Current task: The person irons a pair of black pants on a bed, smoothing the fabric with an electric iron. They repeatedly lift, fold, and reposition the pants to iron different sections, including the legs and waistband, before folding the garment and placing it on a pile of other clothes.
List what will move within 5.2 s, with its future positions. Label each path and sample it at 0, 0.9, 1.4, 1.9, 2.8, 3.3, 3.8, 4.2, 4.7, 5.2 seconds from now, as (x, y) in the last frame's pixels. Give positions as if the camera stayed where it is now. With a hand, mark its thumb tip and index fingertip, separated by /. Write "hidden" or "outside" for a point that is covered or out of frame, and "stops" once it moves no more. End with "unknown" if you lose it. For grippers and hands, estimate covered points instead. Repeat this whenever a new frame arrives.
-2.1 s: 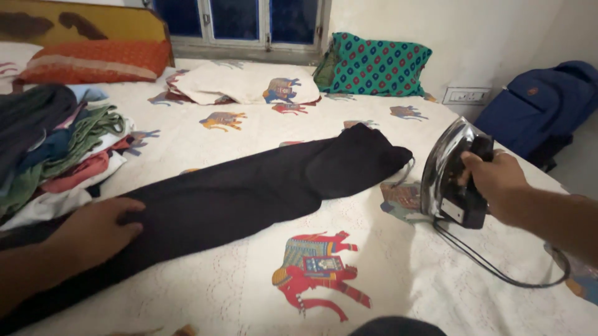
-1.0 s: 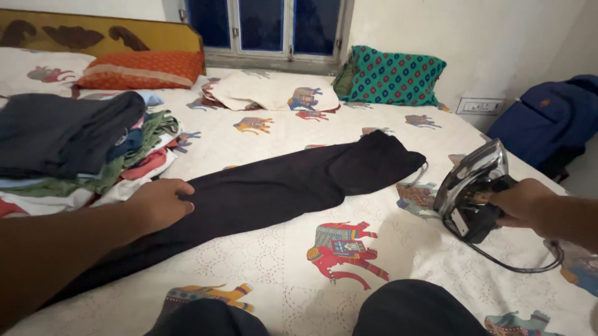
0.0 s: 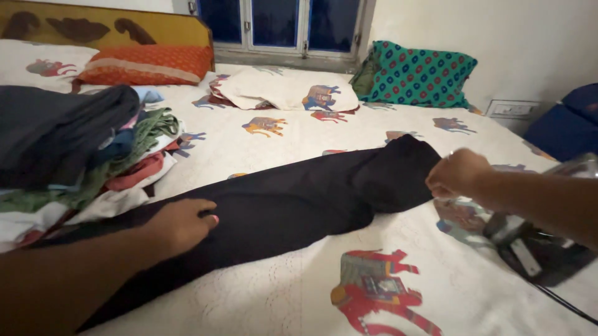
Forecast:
black pants: (262, 213) (278, 214) (264, 214) (255, 213) (259, 216) (257, 186) (275, 126) (294, 102) (300, 133) (316, 175)
left hand: (214, 219)/(211, 206) (235, 188)/(221, 178) (247, 176)/(233, 173) (170, 218)/(165, 215) (174, 211)/(176, 205) (137, 167)/(136, 168) (138, 125)/(122, 121) (156, 97)/(149, 97) (158, 159)/(171, 150) (153, 212)/(179, 200)
right hand: (430, 179)/(436, 185) (416, 162)/(445, 151) (331, 174)/(302, 152) (408, 154)/(398, 143) (436, 119)/(422, 118) (441, 114)/(435, 111) (485, 75)/(482, 69) (484, 55)/(482, 51) (471, 98)/(464, 99) (367, 166)/(365, 161)

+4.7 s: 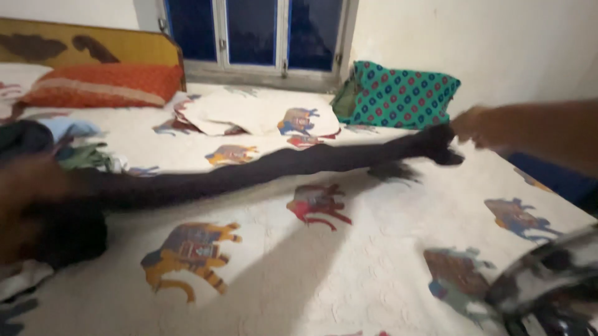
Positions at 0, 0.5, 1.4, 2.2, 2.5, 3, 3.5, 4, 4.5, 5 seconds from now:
black pants: (257, 173) (285, 217) (272, 221) (267, 226) (264, 220) (270, 227) (260, 244) (261, 230) stops
left hand: (69, 214)/(89, 201) (46, 292)/(90, 270) (9, 327)/outside outside outside outside outside outside (58, 304)/(43, 241) (252, 313)/(250, 239)
right hand: (449, 131)/(442, 132) (334, 212)/(334, 204) outside/(60, 323) (225, 283)/(212, 274) (232, 276)/(225, 260) (180, 307)/(184, 270) (223, 328)/(236, 275) (309, 306)/(313, 259) (486, 280)/(477, 265) outside

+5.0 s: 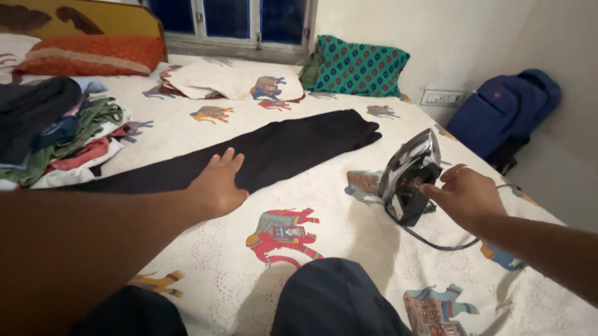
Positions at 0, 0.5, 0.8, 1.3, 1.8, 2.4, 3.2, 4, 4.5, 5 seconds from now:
chrome and black electric iron: (411, 179) (421, 169) (389, 168) (187, 178) (165, 189) (136, 198) (122, 196) (164, 195) (180, 185) (197, 176)
left hand: (243, 195)/(239, 154) (244, 197)/(241, 160) (183, 200)/(184, 182) (78, 212)/(76, 192) (36, 212)/(40, 196) (26, 214)/(31, 201) (22, 215)/(29, 203) (22, 214)/(27, 202) (15, 211)/(23, 199) (99, 171)/(102, 162)
right hand: (423, 190)/(446, 185) (429, 169)/(442, 181) (377, 136)/(385, 154) (154, 132)/(179, 154) (118, 151)/(151, 167) (73, 169)/(114, 175) (57, 159)/(104, 173) (111, 164)/(151, 172) (131, 151)/(165, 158) (165, 141)/(188, 143)

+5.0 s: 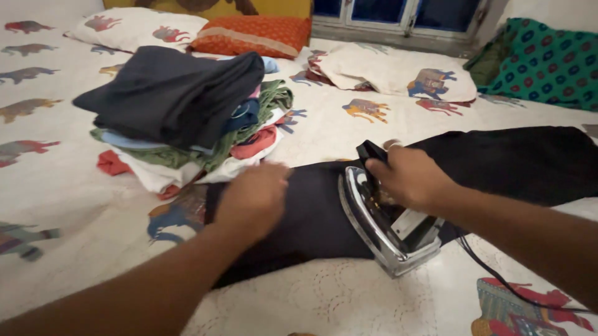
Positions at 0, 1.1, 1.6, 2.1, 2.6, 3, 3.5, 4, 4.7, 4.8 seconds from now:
chrome and black electric iron: (390, 215) (451, 218) (470, 220) (488, 210) (517, 211) (539, 201) (544, 207) (595, 197) outside outside
left hand: (283, 182)/(285, 169) (323, 217)/(315, 185) (323, 218)/(313, 184) (317, 216)/(310, 183) (415, 200)/(406, 179) (440, 207)/(431, 185) (441, 205)/(431, 174) (439, 202)/(431, 172) (426, 208)/(420, 176) (424, 206)/(419, 174)
right hand: (367, 161)/(385, 166) (440, 172)/(443, 148) (456, 182)/(450, 152) (475, 168)/(474, 143) (507, 161)/(511, 146) (531, 159)/(533, 139) (535, 171)/(527, 147) (579, 149)/(582, 138) outside outside/(597, 135)

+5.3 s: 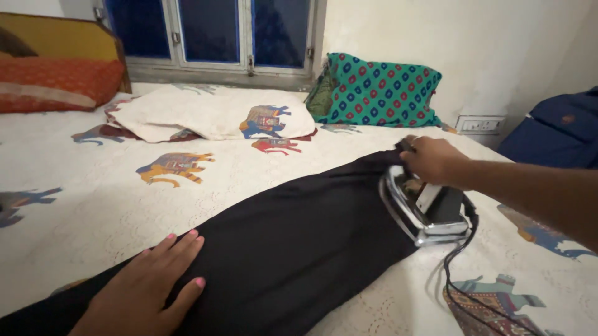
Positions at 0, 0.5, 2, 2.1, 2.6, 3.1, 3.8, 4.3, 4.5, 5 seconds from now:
chrome and black electric iron: (425, 199) (431, 191) (588, 206) outside outside outside outside stops
black pants: (252, 261) (252, 261) (252, 261) (252, 261) (252, 261) (252, 261) (252, 261) (277, 214) (280, 216) (269, 236)
left hand: (197, 285)/(191, 240) (190, 293)/(186, 245) outside/(240, 300) outside/(244, 302) outside/(251, 304) outside/(249, 327) (285, 292)/(269, 253) (318, 232)/(304, 206) (312, 231)/(306, 209) (292, 209)/(291, 211)
right hand: (401, 154)/(403, 146) (422, 146)/(425, 142) outside outside outside outside (476, 254)/(490, 258) (432, 178)/(441, 187) (432, 170)/(441, 181) (378, 134)/(380, 137)

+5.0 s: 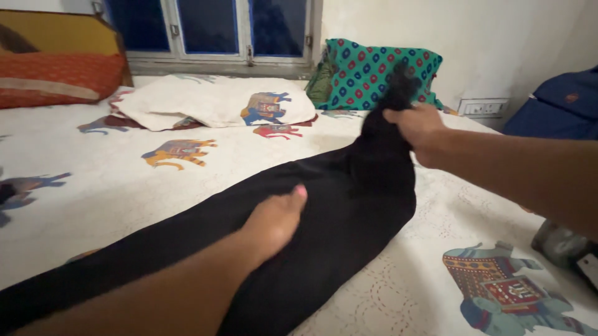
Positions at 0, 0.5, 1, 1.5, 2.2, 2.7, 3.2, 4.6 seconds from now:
black pants: (280, 224) (276, 238) (245, 235) (171, 273) outside outside outside (299, 266)
left hand: (300, 191)/(300, 194) (252, 180)/(261, 185) (191, 227)/(196, 225) (73, 274)/(91, 270) outside outside outside (229, 250)/(216, 219)
right hand: (386, 112)/(388, 115) (327, 252)/(272, 209) (252, 299)/(211, 244) outside/(98, 306) outside outside (214, 256)/(250, 221) (351, 221)/(341, 191)

